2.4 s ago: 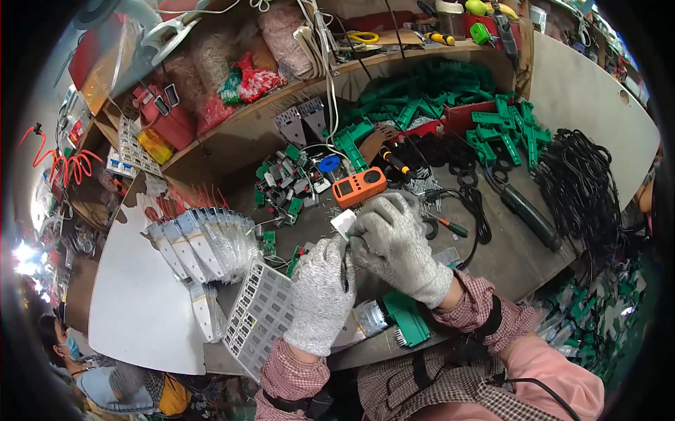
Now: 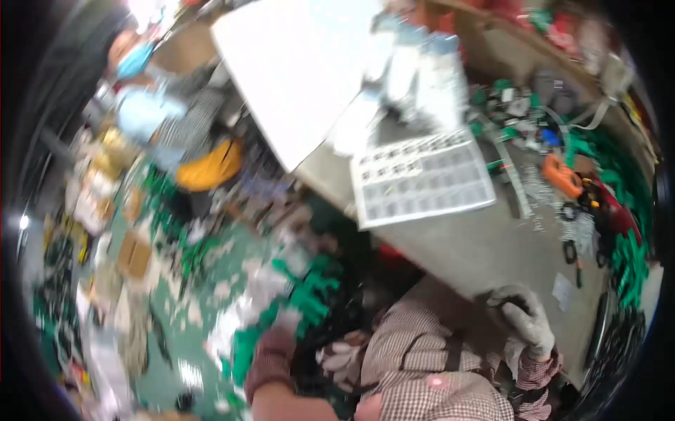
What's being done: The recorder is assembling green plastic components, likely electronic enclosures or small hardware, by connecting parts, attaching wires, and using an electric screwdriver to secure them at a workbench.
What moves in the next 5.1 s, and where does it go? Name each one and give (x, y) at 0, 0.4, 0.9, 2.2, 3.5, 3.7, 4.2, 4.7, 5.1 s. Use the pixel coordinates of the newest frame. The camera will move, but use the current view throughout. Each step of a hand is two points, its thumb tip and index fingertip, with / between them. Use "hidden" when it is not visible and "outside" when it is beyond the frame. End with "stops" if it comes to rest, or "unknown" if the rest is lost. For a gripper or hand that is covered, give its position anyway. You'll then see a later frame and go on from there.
bubble-wrapped metal plate with red wires: (364, 118) (384, 117) (376, 140) (499, 265) (499, 265) (499, 262) (531, 288) stops
green plastic handle housing: hidden hidden hidden hidden hidden (639, 235) (564, 311) (564, 311) (554, 316)
left hand: (306, 316)/(305, 315) (423, 133)/(408, 122) (397, 153)/(395, 134) (517, 320)/(540, 274) (512, 318)/(528, 287) (509, 319)/(526, 283) (581, 249)/(586, 248) (582, 256)/(589, 247) (559, 304)/(562, 297)
right hand: (503, 315)/(491, 305) (511, 305)/(500, 297) (486, 309)/(478, 293) (532, 301)/(535, 291) (647, 260)/(647, 260) (619, 249)/(618, 245) (592, 261)/(597, 252) (574, 331)/(577, 320) (553, 340)/(551, 326)

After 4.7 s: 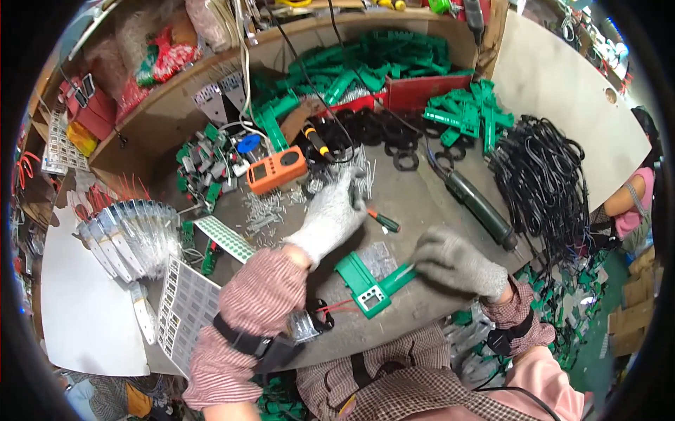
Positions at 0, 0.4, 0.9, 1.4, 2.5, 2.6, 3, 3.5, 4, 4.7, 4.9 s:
bubble-wrapped metal plate with red wires: (298, 327) (298, 327) (298, 327) (258, 340) (254, 336) (250, 339) (261, 337) (257, 333) (256, 337) (258, 332) (259, 331)
green plastic handle housing: (372, 288) (374, 297) (377, 295) (382, 267) (324, 301) (327, 301) (334, 296) (332, 295) stops
dark electric screwdriver: (478, 206) (478, 206) (478, 206) (478, 206) (478, 206) (478, 206) (492, 173) (423, 245) (418, 243) (427, 260) (428, 260)
left hand: (356, 200)/(356, 182) (381, 265)/(382, 250) (371, 302)/(380, 282) (333, 340)/(304, 289) (327, 336)/(305, 303) (327, 337)/(303, 304) (334, 329)/(311, 297) (329, 334)/(305, 300) (330, 339)/(310, 302) (304, 338)/(317, 316) (304, 339)/(319, 317)
right hand: (424, 269)/(414, 259) (411, 298)/(393, 293) (403, 297)/(391, 287) (404, 296)/(394, 270) (349, 296)/(347, 270) (406, 230)/(409, 205) (498, 177)/(476, 173) (451, 217)/(437, 207) (449, 218)/(429, 209) (461, 235)/(440, 228) (463, 238)/(440, 233)

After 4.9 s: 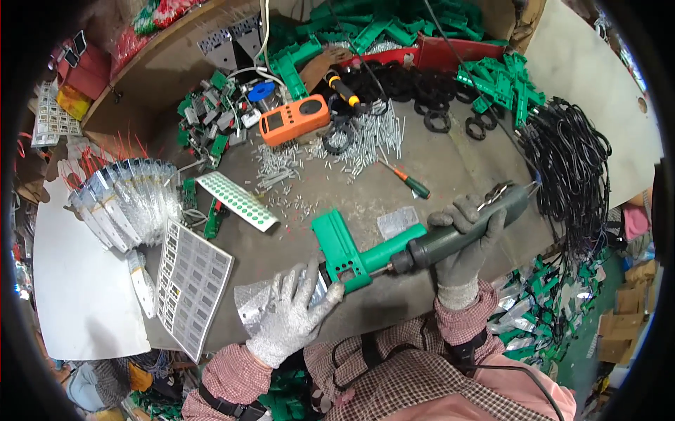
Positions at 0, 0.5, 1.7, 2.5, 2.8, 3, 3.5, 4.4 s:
green plastic handle housing: (354, 256) (350, 269) (383, 263) (383, 263) (383, 263) (383, 263) (383, 263) (348, 283)
dark electric screwdriver: (464, 230) (481, 140) (495, 167) stops
green circuit board with white wires: (214, 220) (214, 220) (382, 287) (431, 281) (415, 272) (436, 258) (410, 278) hidden
left hand: (321, 309)/(341, 285) (289, 294)/(294, 250) (391, 334)/(369, 218) (391, 295)/(383, 278) (373, 296)/(373, 273) (363, 296)/(348, 240) (354, 304)/(362, 283) (323, 300)/(310, 256)
right hand: (505, 212)/(481, 203) (488, 164)/(490, 131) (379, 315)/(365, 273) (424, 273)/(408, 251) (407, 289)/(392, 270) (424, 255)/(412, 238) (420, 293)/(401, 276) (388, 287)/(372, 277)

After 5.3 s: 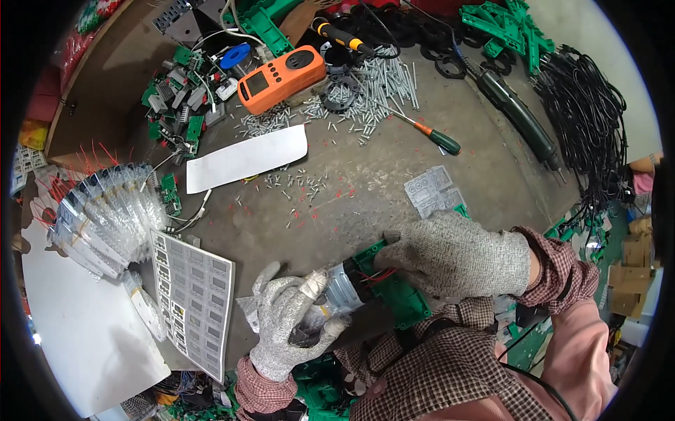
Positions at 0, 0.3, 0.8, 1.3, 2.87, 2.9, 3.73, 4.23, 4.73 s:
bundled black power cord: hidden hidden hidden hidden hidden hidden hidden (551, 106) (467, 106)
left hand: (346, 318)/(322, 277) (345, 317)/(323, 277) (362, 315)/(330, 251) (377, 276)/(354, 215) (395, 337)/(385, 314) (396, 337)/(392, 318) (395, 333)/(393, 314) (388, 301)/(380, 247) (354, 302)/(329, 250)
right hand: (403, 278)/(384, 268) (394, 278)/(385, 267) (383, 279)/(362, 261) (370, 255)/(373, 237) (397, 273)/(389, 244) (396, 274)/(387, 245) (417, 276)/(408, 263) (554, 118)/(558, 116) (483, 91)/(479, 62)

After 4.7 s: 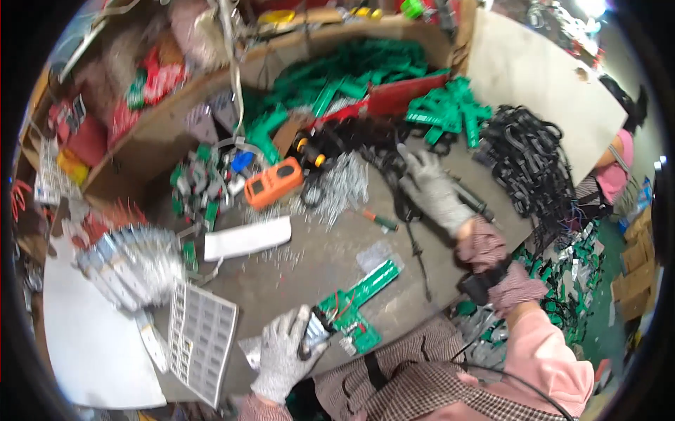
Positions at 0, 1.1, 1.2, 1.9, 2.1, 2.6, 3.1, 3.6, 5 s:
bubble-wrapped metal plate with red wires: (283, 344) (268, 347) stops
bundled black power cord: (401, 195) (374, 201) (374, 201) (370, 203) (373, 202) (375, 200) (382, 200) (382, 197) (372, 202)
left hand: (326, 348)/(304, 307) (326, 304)/(297, 268) (333, 308)/(304, 269) (310, 302)/(272, 271) (310, 304)/(270, 274) (299, 307)/(278, 283) (312, 306)/(313, 319) (315, 300)/(303, 309) (319, 312)/(312, 307)
right hand: (412, 180)/(407, 158) (324, 282)/(323, 277) (325, 279)/(324, 274) (328, 304)/(326, 295) (322, 294)/(322, 285) (323, 307)/(322, 296) (327, 309)/(321, 300) (323, 308)/(320, 296) (335, 297)/(327, 286)

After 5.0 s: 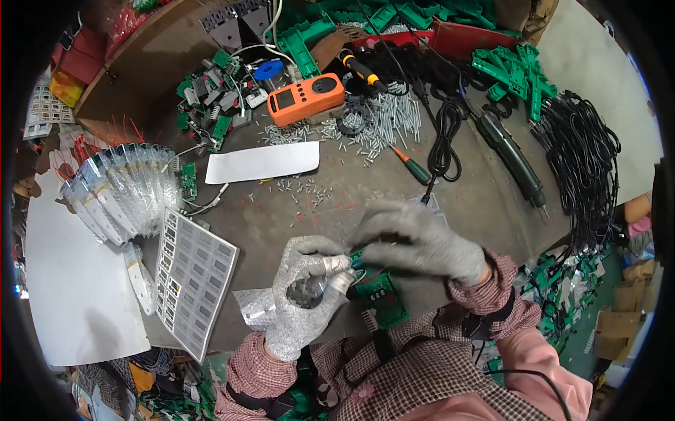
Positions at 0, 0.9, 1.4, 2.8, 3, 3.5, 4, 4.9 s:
green plastic handle housing: (380, 282) (380, 282) (392, 272) (395, 277) (397, 276) (395, 276) (398, 273) (404, 277)
dark electric screwdriver: (509, 157) (509, 157) (512, 155) (408, 336) (420, 328) (434, 314) (422, 329) (447, 332)
bundled black power cord: (444, 143) (438, 157) (433, 155) stops
left hand: (348, 270)/(341, 262) (372, 295)/(370, 252) (369, 280)/(406, 242) (386, 277)/(404, 257) (379, 273)/(407, 247) (377, 279)/(407, 250) (374, 278)/(414, 245) (379, 285)/(403, 259)
right hand: (370, 252)/(362, 236) (389, 302)/(385, 284) (519, 165)/(528, 139) (384, 359)/(366, 313) (407, 358)/(382, 313) (434, 370)/(403, 328) (417, 380)/(382, 336) (472, 372)/(434, 335)

